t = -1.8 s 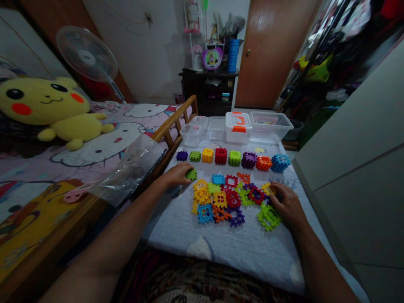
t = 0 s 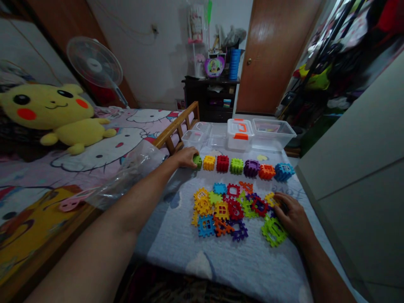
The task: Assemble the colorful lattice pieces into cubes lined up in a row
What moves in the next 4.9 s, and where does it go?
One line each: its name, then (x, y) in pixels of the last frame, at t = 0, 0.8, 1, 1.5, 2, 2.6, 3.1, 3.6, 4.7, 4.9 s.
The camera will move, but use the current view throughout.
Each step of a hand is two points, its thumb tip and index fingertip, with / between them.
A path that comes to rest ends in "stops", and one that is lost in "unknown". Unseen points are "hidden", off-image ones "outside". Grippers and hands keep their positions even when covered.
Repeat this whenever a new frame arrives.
lime square frame piece: (274, 231) (274, 231) (274, 231) (274, 231) (274, 231) (274, 231) (273, 229) (260, 214) (256, 204) (253, 203)
blue window lattice piece: (206, 226) (206, 226) (206, 226) (206, 226) (206, 226) (202, 212) hidden hidden hidden (197, 213)
left hand: (195, 165)/(198, 159) (195, 165)/(200, 159) (194, 166)/(199, 158) (198, 164)/(200, 154) (206, 241)/(213, 204) (206, 214)/(210, 204) (211, 201)/(210, 192) (209, 200)/(208, 195) (207, 197)/(207, 192) (202, 192)/(201, 188)
right hand: (274, 205)/(273, 198) (275, 205)/(272, 198) (275, 205)/(273, 198) (277, 204)/(275, 196) (280, 203)/(275, 199) (277, 205)/(275, 199) (273, 243)/(270, 218) (264, 221)/(258, 214) (264, 210)/(254, 194) (261, 207)/(251, 192)

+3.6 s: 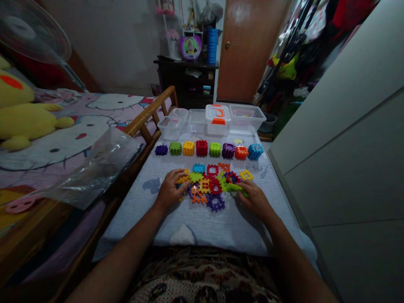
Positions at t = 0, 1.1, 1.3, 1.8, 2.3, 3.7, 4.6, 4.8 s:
lime square frame piece: (234, 187) (231, 180) (229, 179) (228, 180) (227, 159) (215, 144) stops
left hand: (189, 181)/(188, 177) (187, 179)/(187, 174) (182, 175)/(181, 172) stops
right hand: (237, 192)/(233, 188) (238, 184)/(230, 172) (236, 182)/(227, 171) (235, 184)/(225, 174) (226, 166)/(225, 154) (232, 171)/(229, 163) (215, 191)/(208, 180) (219, 185)/(214, 177)

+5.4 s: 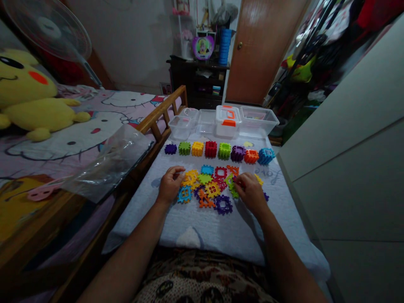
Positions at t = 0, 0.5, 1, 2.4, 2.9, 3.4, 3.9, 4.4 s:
red round-hole lattice piece: (230, 186) (235, 188) (235, 188) (234, 188) (233, 187) (233, 183) (211, 144) (210, 144)
right hand: (237, 184)/(236, 185) (252, 191)/(244, 180) (250, 193)/(245, 181) (233, 194)/(232, 179) (233, 194)/(232, 180) (232, 186)/(231, 175) (211, 150)/(211, 141) (210, 150)/(211, 141)

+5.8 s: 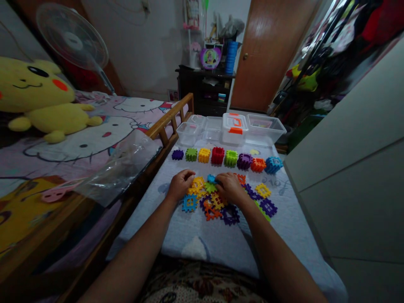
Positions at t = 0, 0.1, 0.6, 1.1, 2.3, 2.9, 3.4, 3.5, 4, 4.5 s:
blue square frame piece: (211, 178) (213, 179) (245, 185) (248, 185) hidden hidden hidden hidden (247, 186) (247, 185)
blue window lattice piece: (189, 203) (189, 203) (189, 203) (189, 203) (225, 186) (227, 188) (226, 188) (226, 188) (247, 183) (247, 183)
right hand: (217, 185)/(214, 185) (219, 183)/(216, 182) (251, 182)/(246, 179) (259, 182)/(255, 176) (229, 185)/(226, 179) (225, 197)/(228, 185) (224, 196)/(227, 187) (226, 194)/(228, 185) (249, 189)/(248, 180) (247, 190)/(246, 181)

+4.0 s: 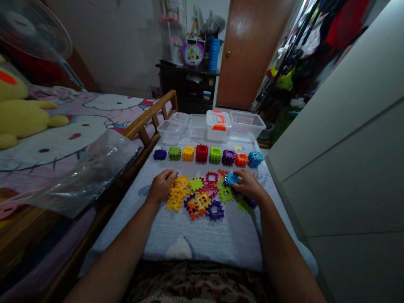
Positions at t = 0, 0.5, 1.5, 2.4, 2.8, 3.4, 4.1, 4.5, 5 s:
blue square frame piece: (232, 181) (231, 181) (257, 155) hidden hidden hidden hidden hidden hidden
blue window lattice piece: (232, 178) (231, 178) (257, 152) stops
left hand: (176, 173)/(178, 176) (177, 174)/(178, 177) (178, 174)/(178, 176) (179, 177)/(178, 176) (182, 184)/(182, 180) (177, 179)/(178, 175) (174, 175)/(177, 173) (176, 178)/(178, 175) (183, 186)/(183, 179)
right hand: (234, 184)/(232, 175) (231, 185)/(231, 177) (259, 160)/(256, 150) (263, 163)/(262, 153) (246, 187)/(246, 179) (246, 184)/(246, 179) (214, 202)/(207, 196) (207, 202)/(201, 203) (207, 192)/(202, 191)

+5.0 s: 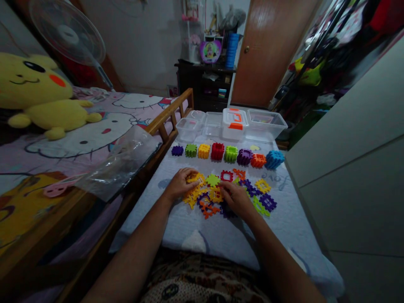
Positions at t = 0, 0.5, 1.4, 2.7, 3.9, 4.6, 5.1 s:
yellow window lattice piece: (216, 194) (216, 194) (216, 194) (218, 194) (204, 146) stops
left hand: (198, 182)/(198, 175) (192, 173)/(193, 170) (196, 183)/(196, 170) (216, 202)/(225, 183) (202, 151)/(208, 140) (202, 153)/(207, 141) (195, 169)/(194, 167)
right hand: (222, 190)/(217, 188) (245, 181)/(241, 180) (256, 187)/(251, 184) (249, 188)/(243, 187) (249, 189)/(243, 187) (251, 188)/(245, 187) (272, 184)/(268, 182)

